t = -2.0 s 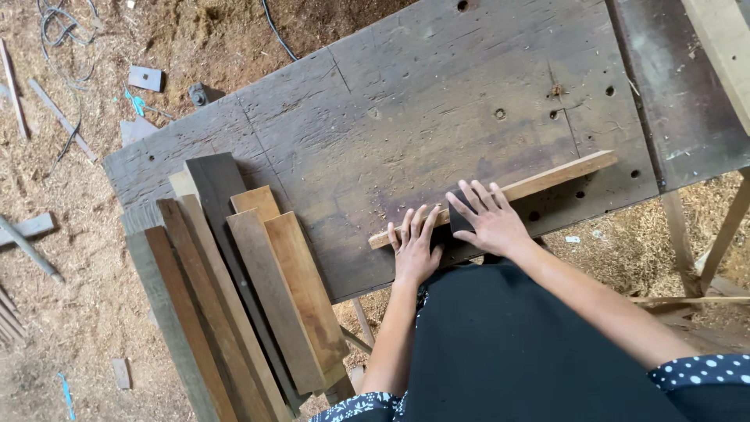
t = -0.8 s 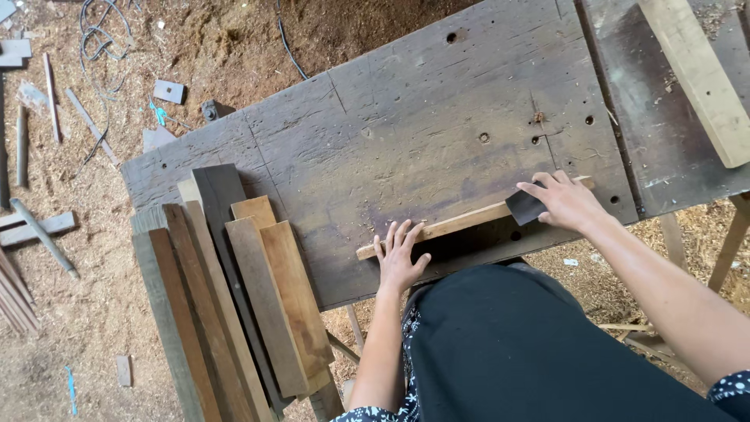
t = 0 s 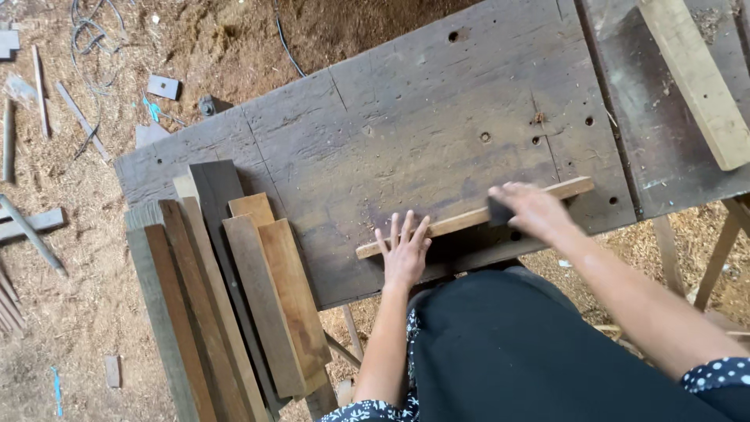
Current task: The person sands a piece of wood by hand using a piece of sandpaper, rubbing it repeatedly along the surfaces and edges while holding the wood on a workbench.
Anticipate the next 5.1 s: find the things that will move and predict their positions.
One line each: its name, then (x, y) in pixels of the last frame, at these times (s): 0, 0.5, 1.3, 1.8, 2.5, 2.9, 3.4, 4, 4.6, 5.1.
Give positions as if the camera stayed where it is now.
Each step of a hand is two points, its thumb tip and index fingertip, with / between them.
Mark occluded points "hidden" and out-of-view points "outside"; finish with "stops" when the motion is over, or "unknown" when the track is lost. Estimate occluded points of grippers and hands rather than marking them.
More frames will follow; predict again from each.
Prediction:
small dark piece of sandpaper: (500, 210) (480, 217) (534, 202) (562, 195) (436, 230) (448, 224) (427, 233) (406, 239) (392, 240) (384, 242)
left hand: (428, 241)/(426, 219) (453, 245)/(446, 212) (457, 250)/(441, 209) (450, 254)/(429, 214) (391, 251)/(388, 236) (390, 246)/(378, 236) (393, 247)/(380, 237) (370, 250)/(366, 239) (375, 252)/(369, 241) (364, 249)/(363, 234)
right hand: (519, 216)/(499, 185) (497, 232)/(475, 199) (552, 202)/(528, 180) (563, 212)/(544, 177) (453, 240)/(434, 211) (464, 236)/(449, 210) (436, 246)/(415, 215) (417, 252)/(402, 220) (402, 252)/(388, 222) (401, 253)/(387, 226)

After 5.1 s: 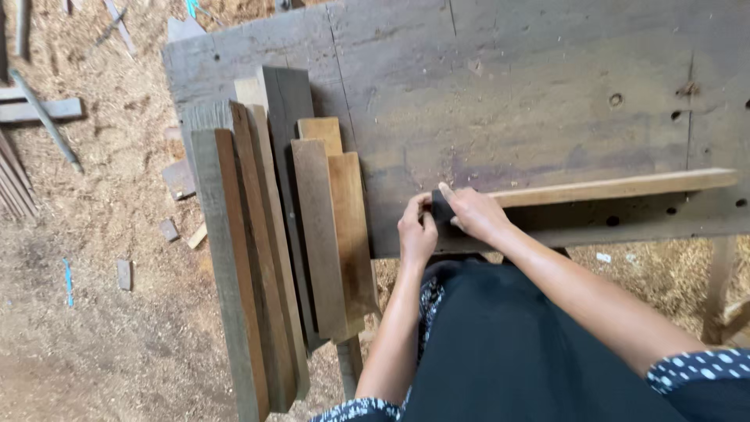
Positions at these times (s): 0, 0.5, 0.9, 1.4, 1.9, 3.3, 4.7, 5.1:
long narrow light wooden strip: (577, 192) (574, 189) (580, 192) (571, 193) (580, 191) (558, 195) stops
small dark piece of sandpaper: (443, 205) (479, 199) (459, 204) (473, 202) (517, 195) (598, 186) (689, 177) (688, 176)
left hand: (427, 210)/(429, 194) (430, 213)/(431, 204) (432, 213)/(435, 204) (430, 213)/(431, 210) (510, 236)/(499, 195) (514, 247)/(501, 194) stops
right hand: (461, 221)/(450, 188) (486, 215)/(475, 180) (472, 215)/(458, 182) (486, 213)/(469, 179) (529, 211)/(518, 175) (601, 200)/(593, 154) (689, 162)/(681, 190) (688, 162)/(671, 198)

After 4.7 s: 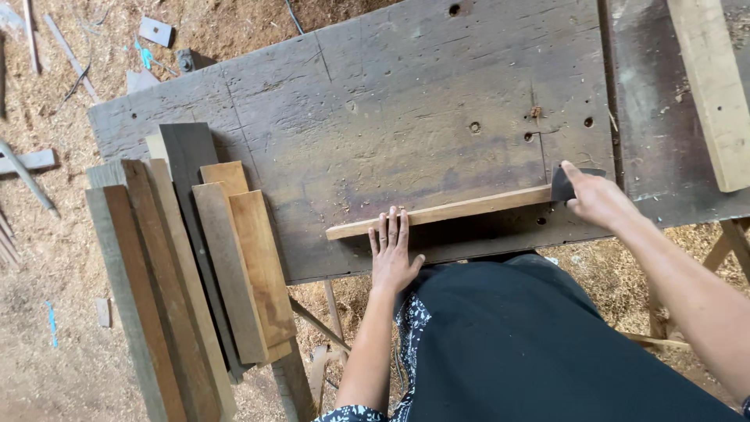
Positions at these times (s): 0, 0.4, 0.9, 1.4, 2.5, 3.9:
small dark piece of sandpaper: (567, 183) (569, 182) (547, 189) (430, 212) (403, 222) (491, 186)
left hand: (422, 258)/(401, 211) (422, 258)/(400, 211) (402, 254)/(383, 215) (355, 250)/(339, 220) (382, 242)/(375, 209) (379, 233)/(383, 207)
right hand: (560, 170)/(567, 195) (563, 169)/(561, 203) (546, 205)/(548, 174) (437, 230)/(427, 193) (414, 243)/(402, 204) (492, 206)/(492, 162)

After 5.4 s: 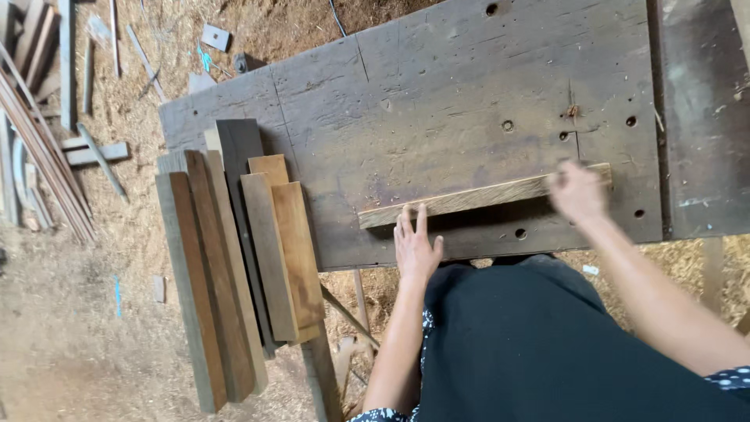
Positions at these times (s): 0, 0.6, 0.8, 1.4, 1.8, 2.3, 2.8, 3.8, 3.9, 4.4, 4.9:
long narrow light wooden strip: (485, 196) (485, 189) (485, 188) (474, 188) (469, 187) (467, 195) (481, 197) (481, 195) (481, 195) (481, 189) (476, 198)
small dark piece of sandpaper: (567, 169) (481, 183) (528, 173) (398, 196) (378, 208) (431, 199) (485, 191) (503, 193) (521, 183) (509, 186) (524, 187)
left hand: (438, 239)/(419, 204) (406, 235)/(389, 203) (392, 234)/(376, 204) (377, 226)/(364, 202) (369, 224)/(355, 200) (403, 226)/(389, 189) (421, 242)/(419, 197) (434, 216)/(436, 189) (433, 216)/(437, 189) (440, 210)/(452, 183) (439, 215)/(450, 192)
right hand: (553, 177)/(559, 183) (472, 196)/(482, 199) (501, 180)/(506, 191) (395, 208)/(404, 211) (379, 225)/(381, 221) (428, 212)/(437, 213) (479, 195)/(483, 199) (506, 194)/(510, 197) (517, 191)/(524, 196) (510, 216)/(501, 159) (525, 212)/(516, 169)

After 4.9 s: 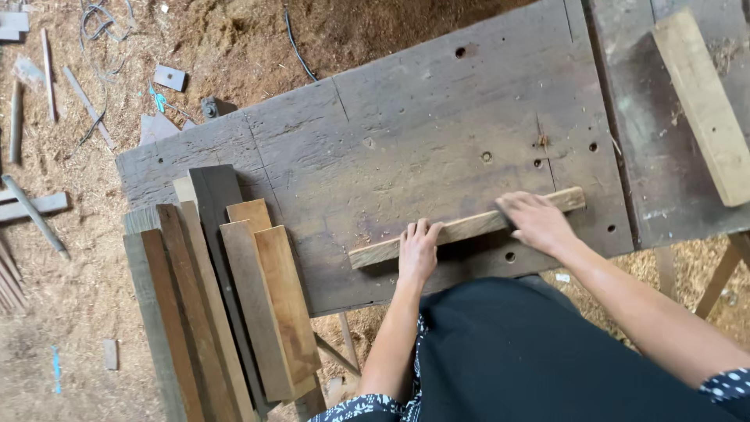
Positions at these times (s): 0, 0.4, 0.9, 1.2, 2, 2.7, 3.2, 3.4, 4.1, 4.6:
small dark piece of sandpaper: (509, 212) (493, 220) (489, 213) (481, 209) (486, 230) (519, 227) (534, 218) (498, 221) (522, 217) (535, 217)
right hand: (513, 236)/(499, 196) (493, 240)/(485, 206) (491, 238)/(496, 204) (481, 228)/(485, 204) (489, 252)/(479, 207) (504, 253)/(505, 209) (506, 229)/(510, 231) (482, 238)/(488, 237) (509, 226)/(505, 235) (514, 222)/(514, 229)

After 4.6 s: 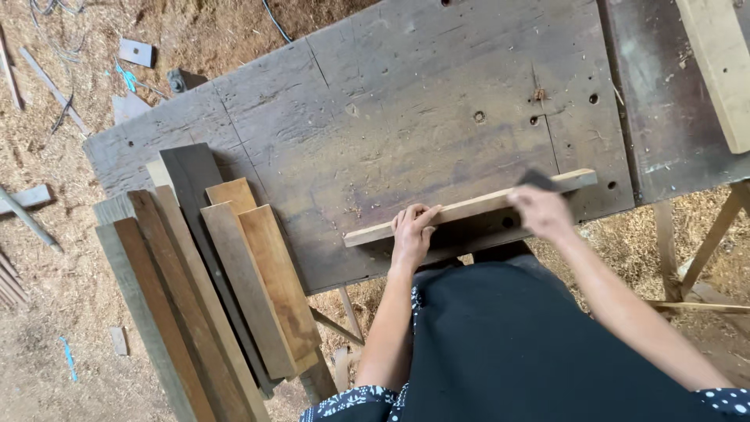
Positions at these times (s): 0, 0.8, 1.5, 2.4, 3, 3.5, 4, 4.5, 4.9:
small dark piece of sandpaper: (536, 184) (517, 187) (496, 188) (462, 192) (423, 210) (450, 203) (499, 194) (557, 180) (515, 190)
left hand: (431, 229)/(439, 208) (438, 232)/(443, 211) (440, 236)/(446, 213) (383, 245)/(377, 236) (378, 244)/(374, 231) (375, 245)/(371, 232) (441, 237)/(428, 212) (434, 238)/(432, 221) (438, 240)/(431, 222)
right hand: (514, 190)/(515, 198) (496, 206)/(495, 209) (491, 211)/(486, 211) (450, 210)/(458, 218) (406, 231)/(418, 232) (435, 217)/(444, 220) (485, 210)/(488, 209) (536, 206)/(540, 210) (507, 216)/(506, 214)

